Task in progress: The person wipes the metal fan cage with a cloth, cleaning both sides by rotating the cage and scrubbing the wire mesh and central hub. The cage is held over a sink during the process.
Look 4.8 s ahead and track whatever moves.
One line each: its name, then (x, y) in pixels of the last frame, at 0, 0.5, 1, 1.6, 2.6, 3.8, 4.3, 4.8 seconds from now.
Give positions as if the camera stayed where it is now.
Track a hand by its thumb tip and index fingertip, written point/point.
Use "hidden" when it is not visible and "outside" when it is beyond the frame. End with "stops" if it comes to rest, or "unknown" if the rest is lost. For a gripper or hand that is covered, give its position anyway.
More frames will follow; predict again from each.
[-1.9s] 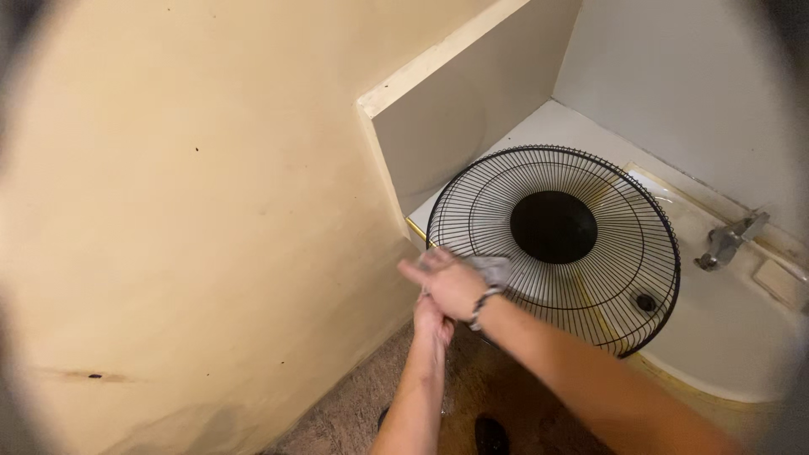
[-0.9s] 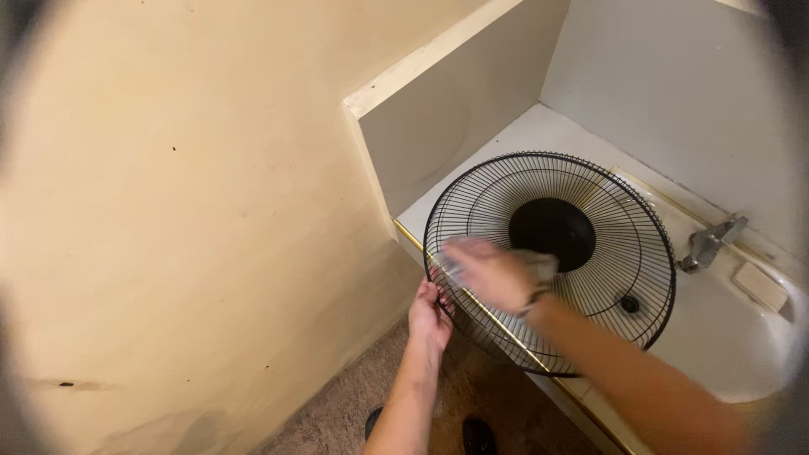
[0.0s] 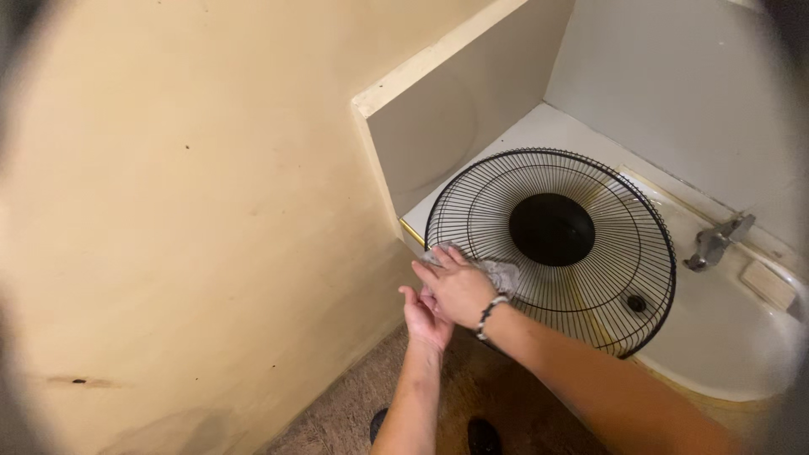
gray cloth: (477, 270) (493, 298) (527, 238) (484, 301) (522, 226) (479, 292) (513, 247) (436, 311)
left hand: (403, 286)/(438, 268) (419, 270)/(449, 272) (438, 300)/(448, 306) (412, 299)/(441, 280) (438, 303)/(453, 301) (413, 280)/(439, 275) (430, 294)/(439, 287) (439, 302)/(450, 292)
right hand: (431, 298)/(420, 265) (460, 324)/(442, 304) (512, 245)/(515, 227) (447, 321)/(433, 295) (506, 239)/(521, 213) (459, 318)/(435, 301) (490, 236)/(517, 203) (440, 301)/(437, 300)

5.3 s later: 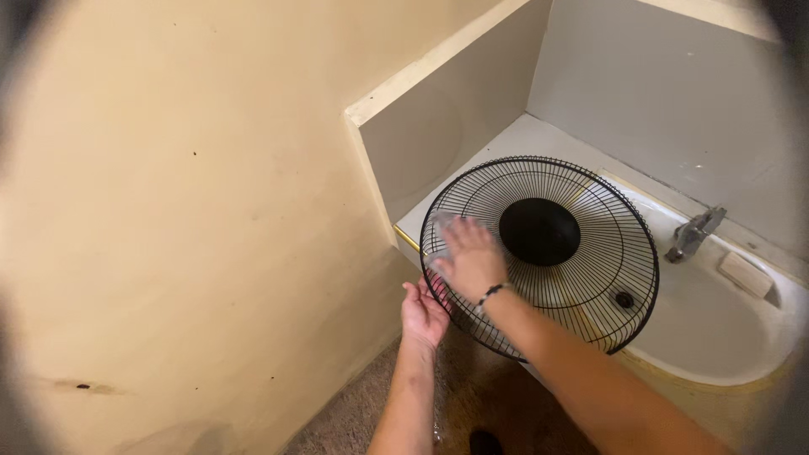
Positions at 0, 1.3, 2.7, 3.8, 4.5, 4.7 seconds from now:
gray cloth: (449, 243) (511, 249) (470, 230) (434, 255) (427, 268) (442, 266)
left hand: (406, 283)/(432, 272) (433, 261)/(411, 278) (428, 264)/(416, 277) (421, 278)/(425, 280) (415, 284)/(407, 282) (415, 285)/(401, 286)
right hand: (434, 260)/(443, 221) (518, 264)/(500, 242) (470, 252)/(457, 234) (453, 276)/(432, 274) (441, 292)/(429, 284) (452, 284)/(435, 284)

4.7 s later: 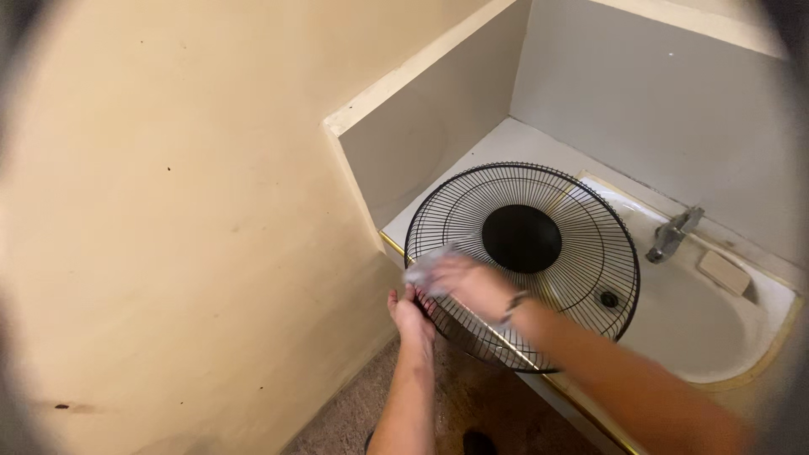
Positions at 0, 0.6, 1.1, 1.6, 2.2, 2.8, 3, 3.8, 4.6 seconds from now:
black wire fan cage: (522, 258) (523, 259) (514, 249) (517, 246) (519, 242) (507, 260) (505, 258) (510, 254) (510, 252)
gray cloth: (432, 269) (435, 305) (461, 295) (485, 264) (475, 266) (504, 257) (489, 254) (435, 289) (479, 309)
left hand: (408, 287)/(394, 288) (402, 290)/(418, 286) (423, 309)/(433, 297) (425, 298)/(430, 290) (419, 285)/(424, 278) (376, 261)/(381, 264) (400, 309)/(411, 316) (407, 303)/(426, 296) (434, 328)/(457, 320)
right hand: (442, 287)/(425, 287) (443, 309)/(436, 303) (446, 309)/(428, 295) (490, 279)/(472, 259) (489, 278)/(465, 263) (499, 260)/(493, 235) (483, 258)/(479, 239) (446, 312)/(425, 294) (468, 329)/(451, 309)

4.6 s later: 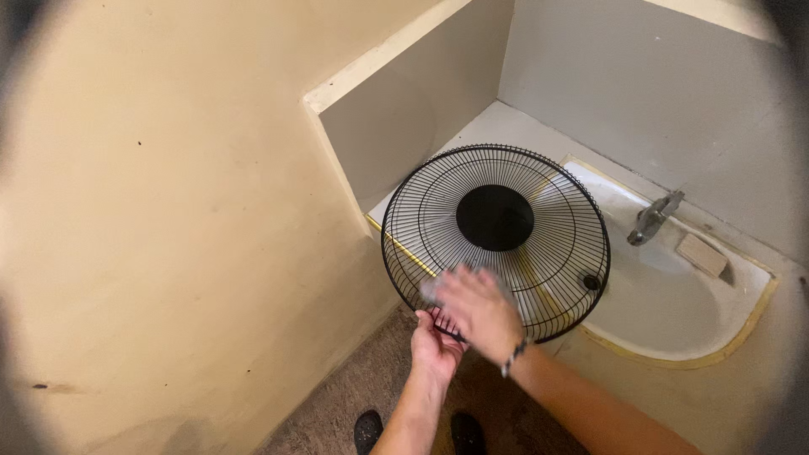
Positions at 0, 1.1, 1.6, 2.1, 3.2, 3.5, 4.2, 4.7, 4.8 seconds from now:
gray cloth: (463, 291) (494, 231) (410, 301) (409, 292) (464, 255) (427, 294) (438, 266) (423, 274) (410, 293)
left hand: (421, 312)/(444, 304) (372, 278)/(385, 280) (403, 294)/(415, 290) (400, 288)/(415, 287) (422, 303)/(430, 292) (419, 303)/(425, 293) (410, 307)/(424, 296) stops
right hand: (451, 310)/(435, 291) (501, 223)/(497, 215) (426, 291)/(400, 295) (406, 299)/(388, 295) (466, 261)/(451, 262) (441, 303)/(424, 304) (437, 300)/(431, 282) (444, 268)/(432, 264) (428, 306)/(411, 307)

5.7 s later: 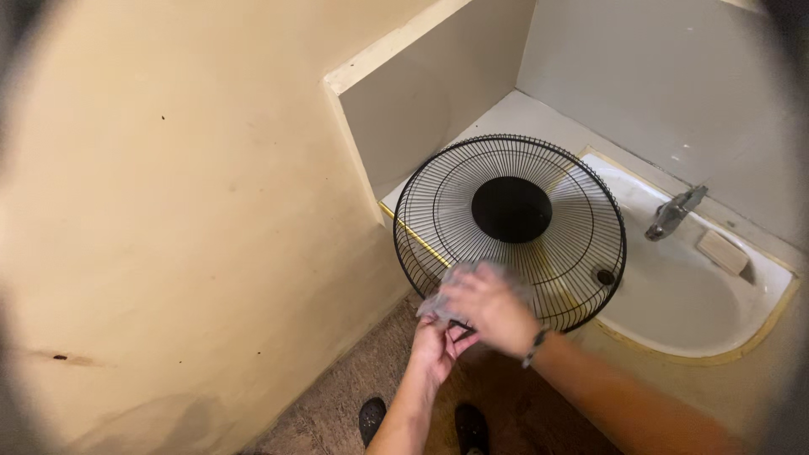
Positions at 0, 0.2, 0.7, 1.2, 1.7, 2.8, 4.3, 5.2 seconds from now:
gray cloth: (460, 292) (491, 243) (465, 304) (464, 296) (457, 273) (471, 297) (485, 257) (507, 248)
left hand: (445, 312)/(450, 299) (443, 306)/(452, 299) (419, 292)/(426, 283) (413, 296)/(426, 288) (419, 291)/(430, 289) (431, 295)/(438, 296) (448, 300)/(454, 303) (443, 310)/(454, 305)
right hand: (471, 314)/(448, 308) (491, 248)/(482, 238) (485, 322)/(457, 306) (461, 317)/(441, 304) (479, 281)/(458, 270) (484, 304)/(469, 291) (494, 268)/(481, 244) (501, 266)/(492, 238)

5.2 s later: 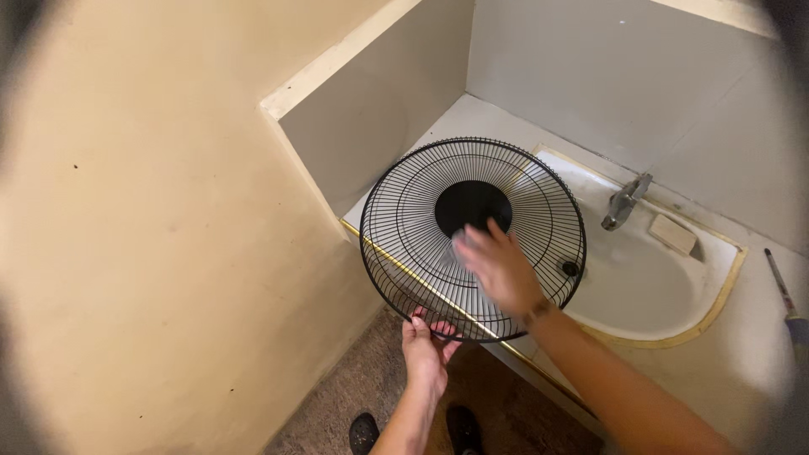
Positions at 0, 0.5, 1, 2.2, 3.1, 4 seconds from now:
black wire fan cage: (473, 231) (480, 234) (473, 234) (492, 240) (501, 190) (456, 266)
gray cloth: (470, 249) (451, 335) (471, 211) (426, 290) (595, 209) (580, 309)
left hand: (416, 317)/(427, 310) (414, 314)/(428, 315) (409, 315)/(423, 318) (410, 307)/(430, 301) (453, 235)/(453, 252) (373, 331)/(342, 314)
right hand: (466, 267)/(455, 241) (464, 344)/(446, 337) (479, 234)/(466, 210) (416, 301)/(410, 294) (642, 175)/(602, 176) (567, 282)/(563, 280)

